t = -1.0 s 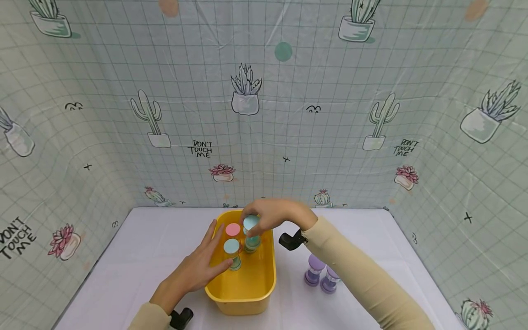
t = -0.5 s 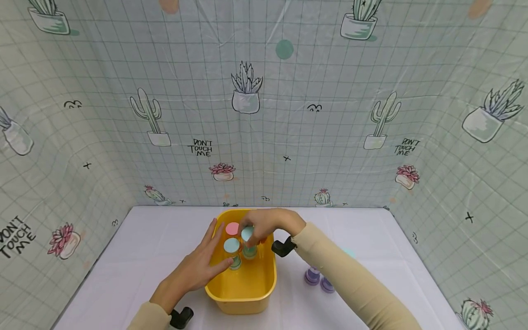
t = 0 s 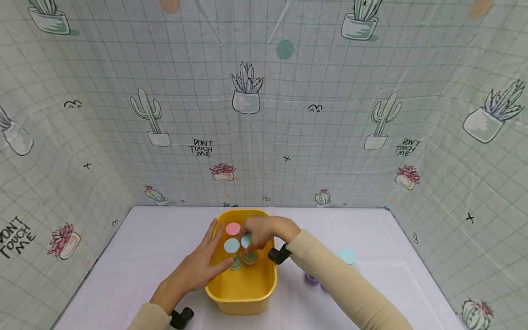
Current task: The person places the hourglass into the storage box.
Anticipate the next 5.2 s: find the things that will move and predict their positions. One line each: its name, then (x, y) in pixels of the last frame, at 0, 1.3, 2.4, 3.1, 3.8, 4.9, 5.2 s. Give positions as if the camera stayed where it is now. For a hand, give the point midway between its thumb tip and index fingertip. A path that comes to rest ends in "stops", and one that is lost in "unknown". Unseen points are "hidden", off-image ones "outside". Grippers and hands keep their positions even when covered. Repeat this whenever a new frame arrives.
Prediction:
purple hourglass: (311, 279) (311, 279) (311, 279) (311, 279) (314, 270) (304, 243) (294, 232)
right hand: (247, 249) (249, 231) (302, 244) (307, 262) (312, 270) (300, 240) (288, 229)

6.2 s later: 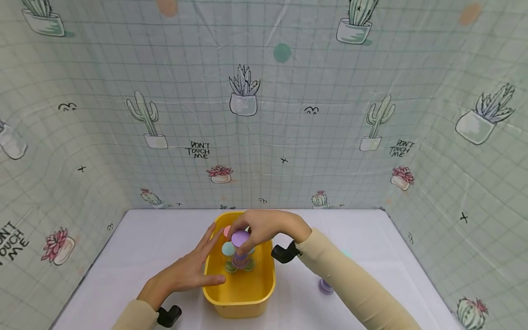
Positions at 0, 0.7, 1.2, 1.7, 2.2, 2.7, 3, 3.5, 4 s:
purple hourglass: (241, 249) (232, 272) stops
right hand: (236, 247) (231, 271) (228, 276) (227, 276) (225, 274) (226, 265) (236, 251) (279, 236) (322, 249)

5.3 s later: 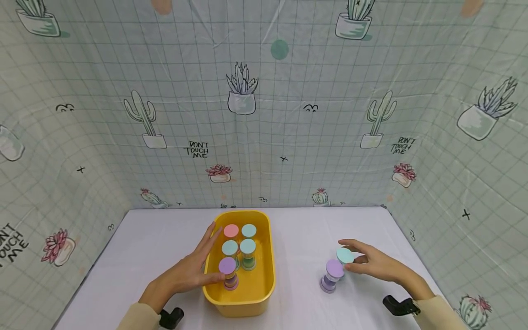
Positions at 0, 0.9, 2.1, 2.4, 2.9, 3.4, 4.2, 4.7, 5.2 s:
light blue hourglass: (344, 259) (344, 260) (343, 257) (342, 250) (323, 223) (282, 216) (248, 252) (246, 259) (247, 272)
right hand: (342, 251) (338, 254) (338, 257) (336, 249) (317, 219) (277, 213) (245, 250) (244, 257) (247, 272)

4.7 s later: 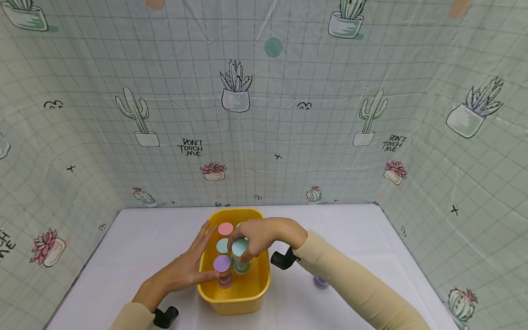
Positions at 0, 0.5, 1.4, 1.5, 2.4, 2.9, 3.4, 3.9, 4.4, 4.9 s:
light blue hourglass: (241, 257) (242, 270) (240, 268) stops
right hand: (239, 255) (242, 270) (240, 269) (239, 268) (238, 260) (248, 235) (290, 240) (316, 255) (325, 260) (323, 259)

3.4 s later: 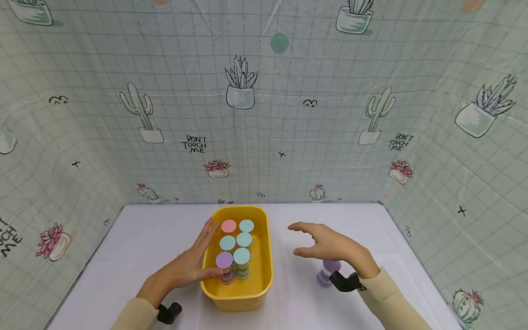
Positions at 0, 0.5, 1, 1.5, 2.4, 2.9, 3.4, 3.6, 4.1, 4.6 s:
purple hourglass: (328, 273) (328, 273) (328, 273) (328, 273) (327, 271) (327, 271) (315, 260) (308, 250) (284, 226) (255, 242)
right hand: (293, 238) (320, 254) (328, 259) (327, 258) (320, 260) (321, 264) (309, 257) (301, 247) (276, 227) (250, 243)

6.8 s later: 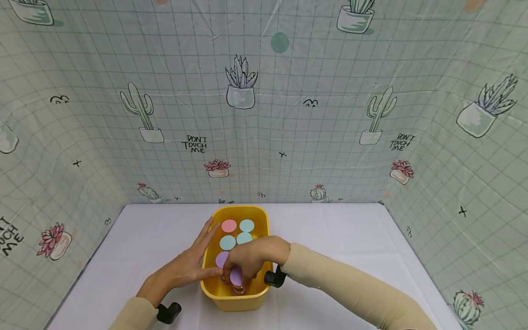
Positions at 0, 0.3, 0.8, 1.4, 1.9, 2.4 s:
right hand: (238, 285) (238, 286) (239, 285) (240, 285) (238, 280) (237, 272)

